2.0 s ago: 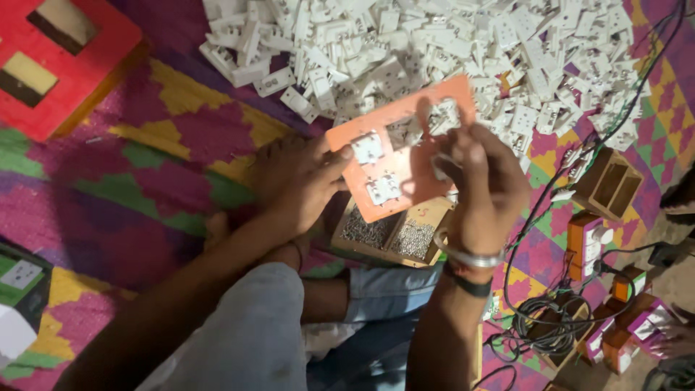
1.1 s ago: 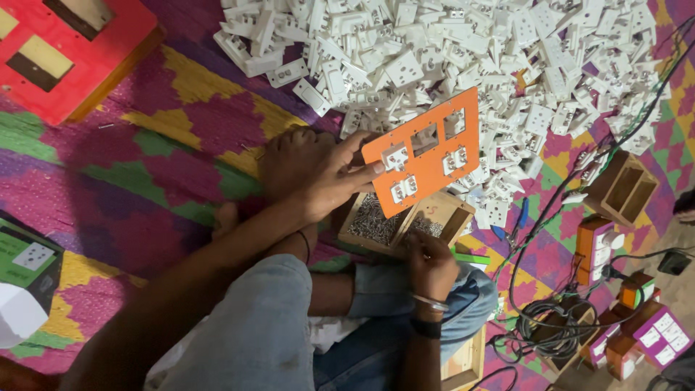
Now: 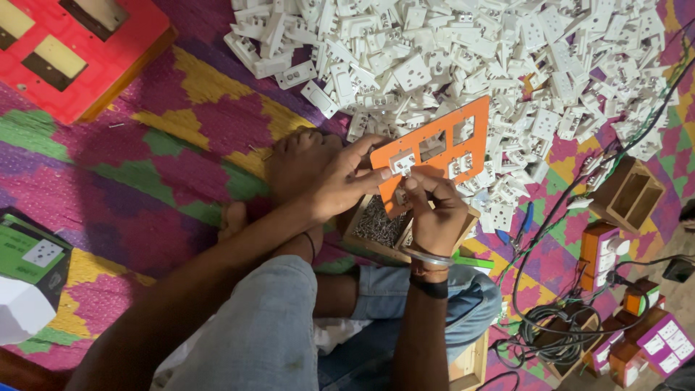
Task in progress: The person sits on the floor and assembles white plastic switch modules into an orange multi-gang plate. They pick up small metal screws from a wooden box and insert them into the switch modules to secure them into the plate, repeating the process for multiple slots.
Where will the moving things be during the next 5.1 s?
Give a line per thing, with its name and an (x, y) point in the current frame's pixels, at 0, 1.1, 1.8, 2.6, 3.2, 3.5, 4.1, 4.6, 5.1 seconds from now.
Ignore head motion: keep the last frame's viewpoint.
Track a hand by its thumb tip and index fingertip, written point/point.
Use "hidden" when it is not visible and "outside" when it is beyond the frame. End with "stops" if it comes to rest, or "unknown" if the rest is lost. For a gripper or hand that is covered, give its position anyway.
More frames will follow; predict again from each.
orange switch plate: (432, 155) (428, 151) (427, 150) (431, 160) (429, 160) (433, 163) (435, 163) (491, 156) (399, 153)
left hand: (387, 174)/(388, 143) (388, 177)/(379, 150) (384, 176)/(380, 150) (390, 179)/(392, 154) (389, 181)/(393, 159) (389, 182)/(391, 163) (388, 183)/(393, 159) (383, 197)/(419, 163) (362, 156)/(356, 149)
right hand: (411, 181)/(414, 175) (396, 188)/(407, 181) (412, 242)/(419, 234) (417, 177)/(422, 168) (411, 160)/(414, 155) (417, 155)/(427, 156) (414, 155)/(438, 155) (518, 203)/(556, 189) (433, 218)/(422, 227)

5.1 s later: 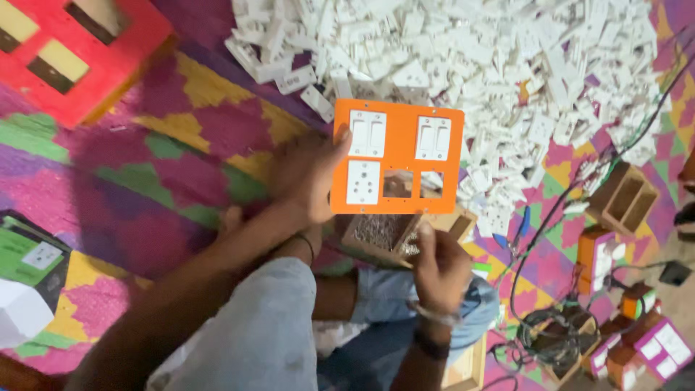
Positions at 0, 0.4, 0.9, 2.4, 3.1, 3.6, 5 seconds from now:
white rocker switch module: hidden hidden hidden (403, 198) (389, 181) stops
left hand: (361, 160)/(356, 154) (356, 144)/(341, 152) (353, 145)/(335, 152) (349, 137)/(374, 149) (350, 139)/(380, 139) (348, 151)/(340, 154) (359, 151)/(365, 163)
right hand: (431, 222)/(421, 230) (457, 283)/(428, 266) (434, 256)/(424, 240) (429, 199)/(409, 186) (389, 192)/(399, 184) (422, 193)/(424, 189) (402, 184)/(415, 176)

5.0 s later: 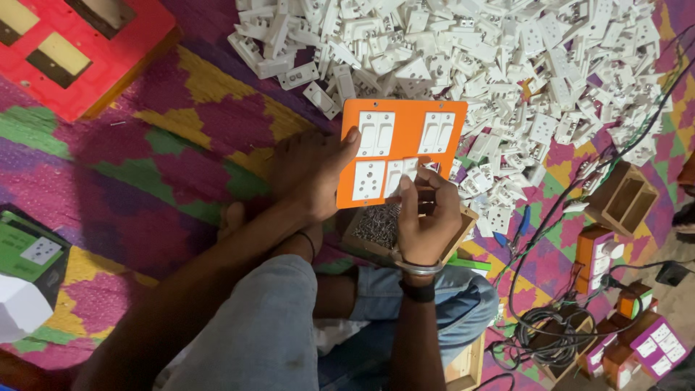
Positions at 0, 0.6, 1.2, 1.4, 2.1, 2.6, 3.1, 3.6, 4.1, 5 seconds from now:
left hand: (363, 149)/(368, 161) (354, 140)/(356, 159) (355, 149)/(349, 145) (358, 140)/(352, 160) (345, 132)/(373, 131) (356, 140)/(356, 156) (356, 156)/(353, 147) (356, 141)/(345, 147) (352, 143)/(339, 158) (355, 146)/(342, 160)
right hand: (406, 182)/(419, 175) (437, 207)/(438, 204) (383, 228)/(389, 237) (389, 231)/(392, 240) (413, 211)/(410, 211) (411, 197)/(410, 191) (411, 195)/(417, 195) (411, 195)/(410, 188) (409, 194)/(401, 193) (412, 190)/(407, 193)

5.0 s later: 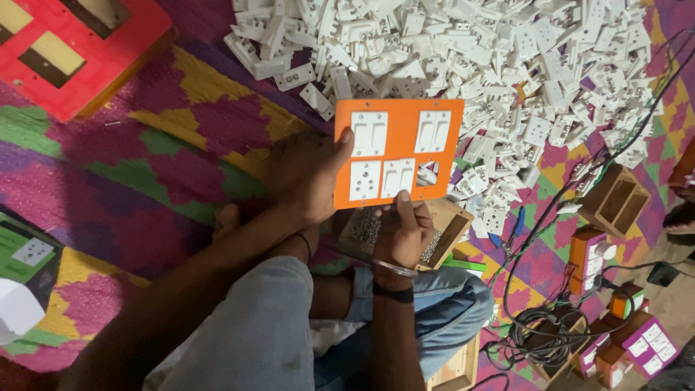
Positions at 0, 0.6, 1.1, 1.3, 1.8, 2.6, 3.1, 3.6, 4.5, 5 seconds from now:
left hand: (351, 148)/(338, 161) (353, 143)/(348, 157) (343, 133)/(374, 129) (345, 132)/(374, 129) (345, 132)/(372, 132) (350, 134)/(374, 139) (353, 148)/(347, 159) (347, 135)/(372, 134) (348, 134)/(375, 135) (352, 137)/(376, 145)
right hand: (408, 192)/(403, 195) (366, 222)/(369, 212) (364, 225)/(371, 224) (388, 224)/(391, 220) (407, 222)/(396, 206) (391, 200)/(392, 197) (390, 194)/(391, 204) (365, 224)/(368, 222) (409, 229)/(406, 227) (426, 189)/(424, 185)

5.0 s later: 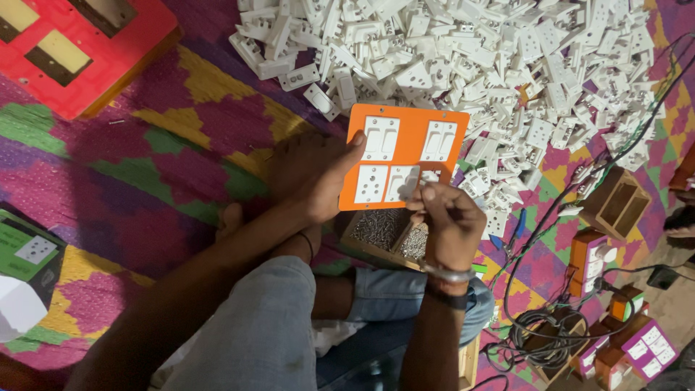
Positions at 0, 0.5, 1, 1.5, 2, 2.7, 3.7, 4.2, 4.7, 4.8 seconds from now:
left hand: (356, 138)/(380, 146) (360, 141)/(374, 162) (361, 143)/(376, 170) (369, 154)/(352, 171) (365, 144)/(376, 165) (369, 152)/(336, 164) (351, 135)/(373, 151) (353, 138)/(378, 139) (358, 140)/(385, 140) (358, 140)/(385, 141)
right hand: (429, 190)/(428, 187) (421, 177)/(422, 172) (420, 172)/(436, 173) (419, 176)/(440, 179) (427, 176)/(434, 170) (412, 175)/(437, 175) (447, 200)/(472, 200) (373, 226)/(376, 222) (403, 222)/(405, 225) (409, 209)/(410, 208)

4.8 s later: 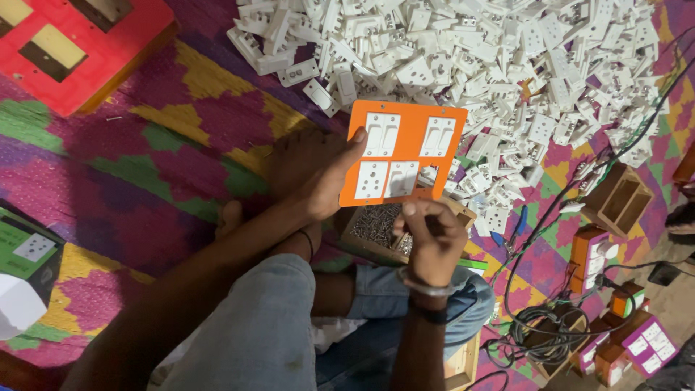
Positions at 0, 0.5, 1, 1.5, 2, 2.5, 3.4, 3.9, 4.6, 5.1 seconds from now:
orange switch plate: (403, 153) (405, 156) (405, 156) (403, 155) (400, 156) (400, 158) (422, 178) (425, 184) stops
white rocker switch module: (394, 180) (395, 182) (391, 184) (392, 182) (389, 182) (389, 183) (396, 204) stops
white rocker switch module: (409, 179) hidden hidden hidden hidden hidden (410, 208) (409, 212) stops
left hand: (357, 136)/(385, 137) (361, 138)/(376, 149) (369, 142)/(363, 160) (361, 137)/(382, 143) (367, 141)/(367, 163) (361, 140)/(376, 154) (396, 198)/(363, 137) (399, 195)/(365, 145) (401, 195)/(373, 142) (403, 197)/(376, 147)
right hand: (409, 206)/(410, 205) (406, 176)/(409, 168) (398, 169)/(403, 168) (400, 171)/(402, 171) (399, 169)/(403, 168) (398, 175)/(402, 173) (463, 205)/(454, 207) (462, 217)/(457, 212) stops

